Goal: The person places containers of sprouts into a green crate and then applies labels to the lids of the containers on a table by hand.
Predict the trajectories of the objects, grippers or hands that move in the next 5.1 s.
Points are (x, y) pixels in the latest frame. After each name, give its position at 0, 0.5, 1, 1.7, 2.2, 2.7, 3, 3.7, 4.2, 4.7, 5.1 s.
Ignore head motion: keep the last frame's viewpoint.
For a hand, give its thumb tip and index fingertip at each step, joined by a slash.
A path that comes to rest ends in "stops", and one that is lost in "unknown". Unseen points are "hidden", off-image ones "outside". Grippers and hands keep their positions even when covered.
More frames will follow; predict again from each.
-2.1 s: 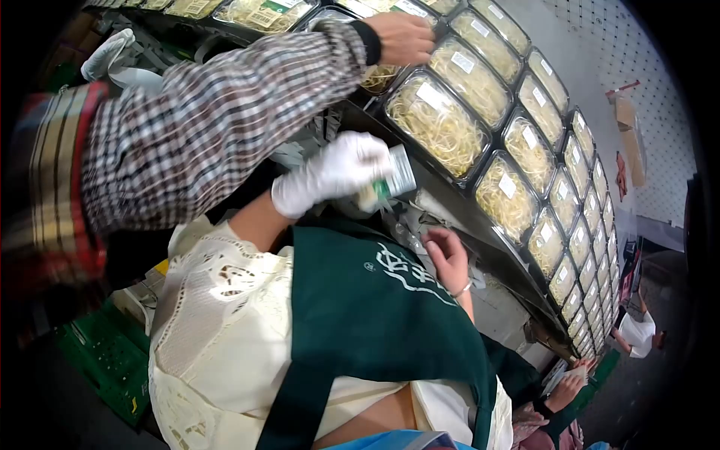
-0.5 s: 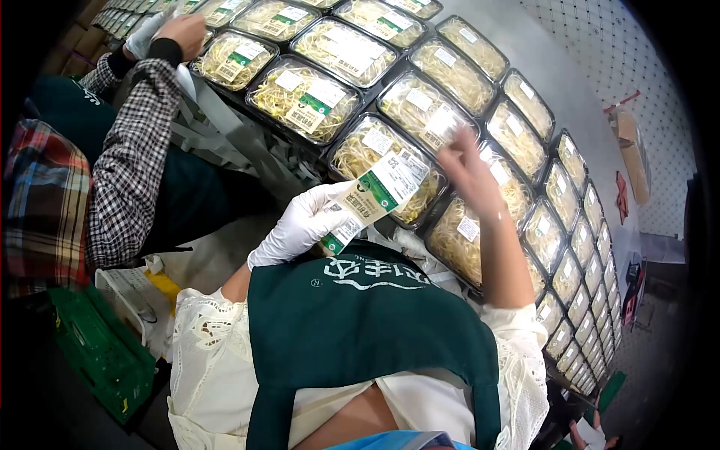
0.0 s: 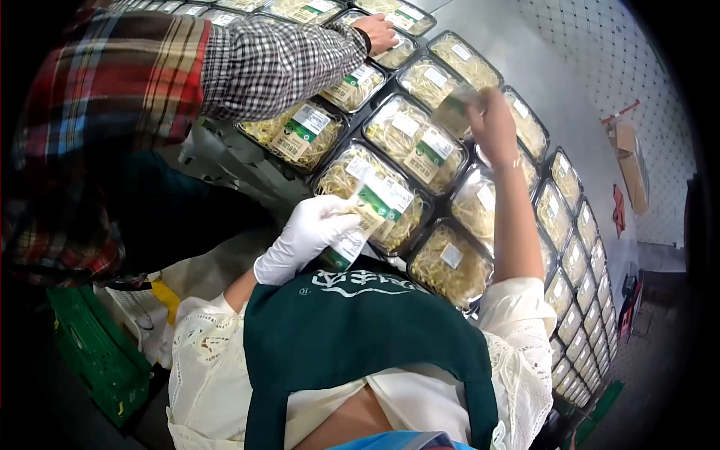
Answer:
strip of green and white labels: (358, 225) (384, 199) (370, 189) (454, 225) (448, 230) (448, 268) (437, 257) (427, 295) (410, 329) (389, 329) (460, 359)
green and white label: hidden (393, 191) (475, 69) (480, 76) (480, 76) (480, 76) (480, 76) (480, 76) hidden hidden hidden
green and white label: hidden hidden hidden (541, 142) (534, 129) (536, 138) (536, 138) (536, 138) hidden hidden hidden
green and white label: hidden hidden hidden hidden hidden (448, 252) (518, 172) stops
green and white label: hidden hidden hidden hidden hidden hidden hidden hidden (411, 317) (467, 276) (467, 278)
left hand: (359, 222)/(360, 212) (373, 207)/(382, 194) (364, 199)/(364, 186) (445, 229)/(439, 226) (436, 245)/(435, 230) (442, 260)/(446, 251) (427, 266)/(426, 256) (420, 300)/(419, 293) (406, 326)/(412, 318) (376, 340)/(382, 331) (460, 359)/(464, 354)
right hand: (462, 113)/(470, 106) (400, 200)/(401, 187) (473, 75)/(487, 61) (546, 140)/(550, 137) (516, 122)/(528, 115) (479, 250)/(481, 245) (525, 173)/(538, 164) (518, 230)/(525, 224) (424, 335)/(426, 325) (467, 290)/(496, 273) (466, 367)/(467, 362)

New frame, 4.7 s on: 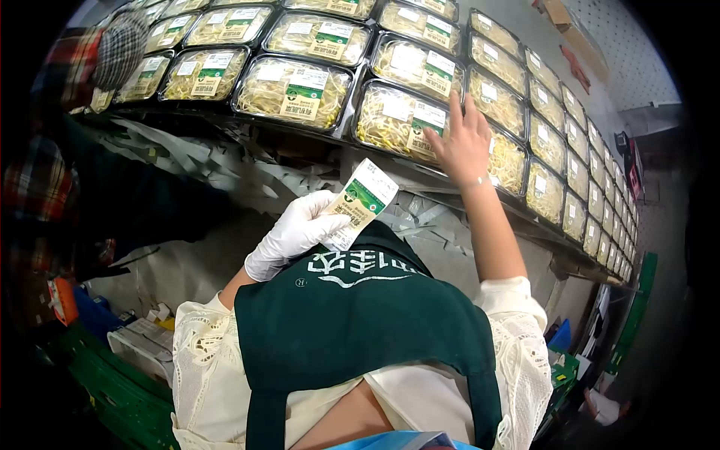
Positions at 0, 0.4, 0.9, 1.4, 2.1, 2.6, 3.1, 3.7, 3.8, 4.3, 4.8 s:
strip of green and white labels: (358, 204) (463, 213) (498, 222) (507, 195) (509, 166) (529, 167) (535, 178) (559, 186) (570, 182) (556, 171) (568, 177)
green and white label: hidden (456, 206) (508, 161) stops
green and white label: hidden hidden hidden (517, 122) (504, 111) stops
green and white label: hidden hidden hidden hidden (515, 146) (513, 74) stops
green and white label: hidden hidden hidden hidden hidden hidden (534, 49) (513, 43) stops
green and white label: hidden hidden hidden hidden hidden hidden hidden (555, 183) (562, 182) (562, 81) (555, 81)
left hand: (347, 221)/(352, 211) (461, 212)/(464, 206) (497, 237)/(492, 227) (505, 207)/(498, 202) (506, 174)/(500, 168) (524, 181)/(519, 168) (540, 195)/(530, 189) (553, 196)/(548, 173) (572, 195)/(565, 166) (558, 179)/(552, 176) (568, 187)/(563, 178)
right hand: (427, 132)/(448, 101) (475, 220)/(473, 214) (520, 178)/(532, 150) (533, 125)/(536, 123) (530, 139)/(529, 134) (542, 125)/(532, 104) (536, 57)/(539, 50) (566, 180)/(563, 171) (572, 178)/(569, 170) (566, 82)/(567, 77) (575, 176)/(572, 162)

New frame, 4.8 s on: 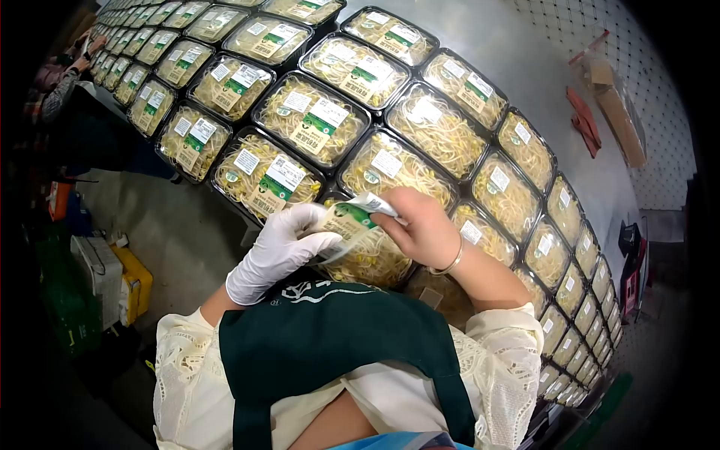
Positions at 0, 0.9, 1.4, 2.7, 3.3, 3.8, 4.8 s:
strip of green and white labels: (347, 226) (302, 253) (307, 307) (290, 374) (398, 385) (425, 398) (447, 337)
green and white label: (362, 211) (450, 140) (447, 150) (447, 150) hidden hidden hidden
green and white label: hidden hidden (339, 272) (414, 196) stops
green and white label: hidden hidden hidden (308, 356) (444, 316) stops
left hand: (334, 240)/(340, 225) (290, 269)/(295, 254) (293, 319)/(297, 307) (276, 380)/(281, 365) (387, 395)/(390, 387) (420, 395)/(424, 389) (429, 354)/(429, 346)
right hand: (374, 229)/(373, 203) (448, 135)/(461, 125) (362, 278)/(368, 267) (317, 371)/(323, 349) (454, 325)/(470, 315) (434, 399)/(436, 396) (522, 274)/(526, 271)

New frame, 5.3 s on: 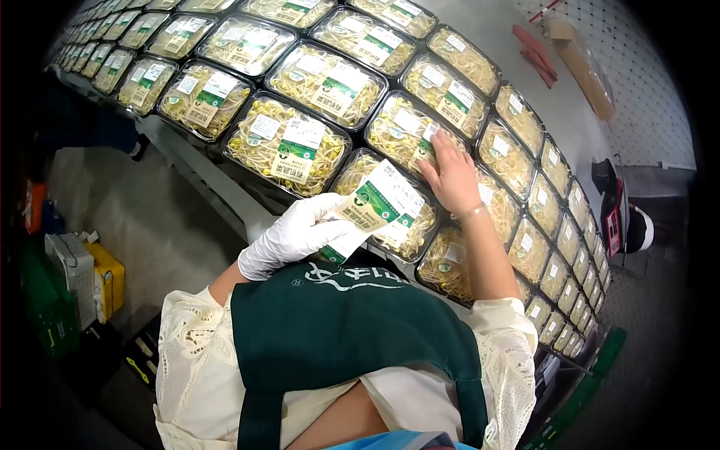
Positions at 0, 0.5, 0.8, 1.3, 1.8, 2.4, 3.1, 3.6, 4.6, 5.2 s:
strip of green and white labels: (366, 209) (405, 206) (423, 226) (451, 244) (473, 267) (486, 287) (473, 304) (441, 333) (416, 371) (480, 363)
green and white label: hidden (413, 197) (477, 76) (484, 72) (484, 72) (484, 72) hidden hidden hidden hidden
green and white label: hidden hidden hidden (455, 227) (542, 133) (536, 138) (536, 138) (536, 138) hidden hidden
green and white label: hidden hidden hidden hidden hidden (485, 283) (519, 172) (519, 172) (519, 172) hidden
green and white label: hidden hidden hidden hidden hidden hidden (475, 294) (507, 221) (498, 217) (498, 217)
left hand: (348, 228)/(358, 209) (393, 217)/(399, 201) (418, 255)/(414, 242) (434, 278)/(436, 255) (472, 291)/(465, 277) (487, 297)/(484, 282) (454, 329)/(456, 310) (429, 350)/(427, 341) (410, 385)/(413, 373) (473, 378)/(469, 368)
right hand: (429, 157)/(441, 134) (422, 211)/(420, 198) (488, 78)/(493, 76) (481, 238)/(464, 209) (550, 135)/(554, 129) (495, 287)/(493, 279) (496, 300)/(490, 269) (511, 230)/(520, 222) (475, 292)/(499, 270) (530, 330)/(531, 328)

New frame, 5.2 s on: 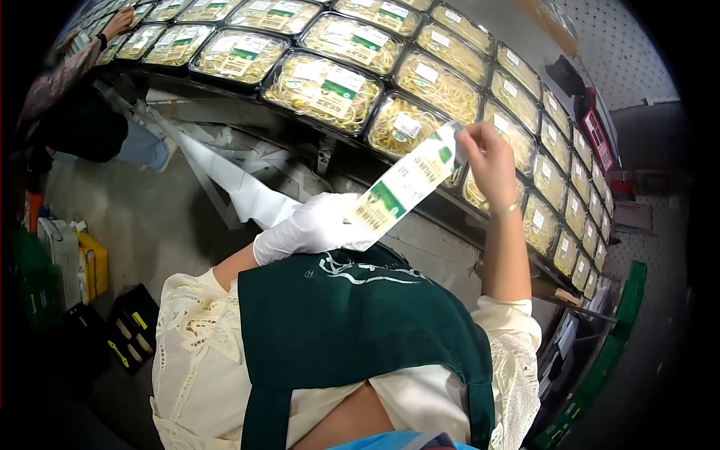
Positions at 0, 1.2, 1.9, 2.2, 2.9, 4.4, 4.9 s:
strip of green and white labels: (379, 208) (439, 162) (413, 120) (419, 110) (460, 140) (531, 191) (510, 197)
green and white label: hidden hidden hidden (423, 113) (478, 33) stops
green and white label: hidden hidden hidden hidden hidden (540, 143) (522, 108)
left hand: (371, 236)/(368, 224) (429, 180)/(429, 163) (407, 132)/(404, 127) (409, 121)/(414, 102) (464, 170)/(457, 152) (530, 199)/(522, 192) (505, 217)/(501, 196)
right hand: (450, 139)/(454, 142) (465, 121)/(468, 99) (465, 56)/(476, 40) (439, 107)/(435, 95) (485, 36)/(492, 26) (558, 139)/(559, 134) (528, 104)/(530, 91)

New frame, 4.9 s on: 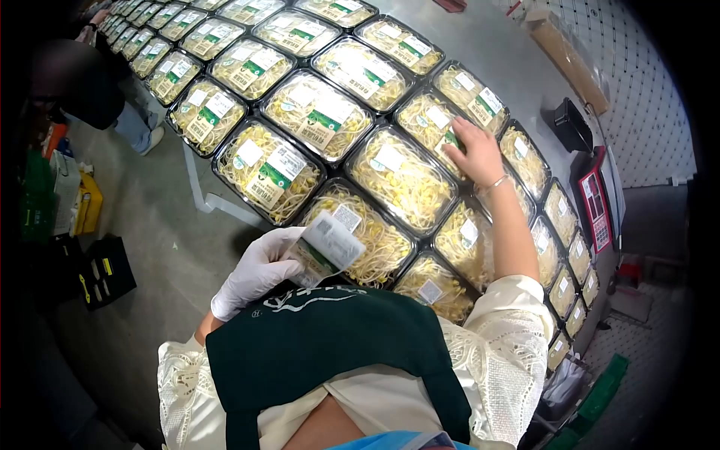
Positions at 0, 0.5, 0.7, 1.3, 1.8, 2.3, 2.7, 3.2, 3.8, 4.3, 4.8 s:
strip of green and white labels: (326, 247) (319, 238) (321, 267) (282, 301) (289, 340) (286, 358) (355, 360) (365, 321) (233, 251) (233, 229) (270, 246)
green and white label: hidden hidden (334, 244) (410, 192) (411, 194) (411, 194) (411, 194) hidden hidden hidden hidden
green and white label: hidden hidden hidden hidden (325, 303) (369, 253) stops
green and white label: hidden hidden hidden hidden hidden (306, 337) (451, 326) (444, 307) (369, 250) stops
left hand: (301, 269)/(312, 243) (307, 258)/(317, 222) (315, 267)/(325, 242) (272, 320)/(279, 305) (273, 343)/(278, 332) (273, 355)/(280, 341) (342, 362)/(345, 350) (352, 334)/(353, 322) (226, 263)/(228, 258) (221, 239)/(225, 235) (253, 248)/(262, 234)
right hand: (455, 136)/(461, 118) (448, 143)/(458, 129) (335, 270)/(338, 246) (382, 231)/(407, 198) (335, 301)/(343, 298) (301, 366)/(303, 350) (461, 323)/(471, 322) (442, 325)/(461, 297) (392, 144)/(390, 141) (397, 147)/(398, 145) (381, 182)/(397, 151)

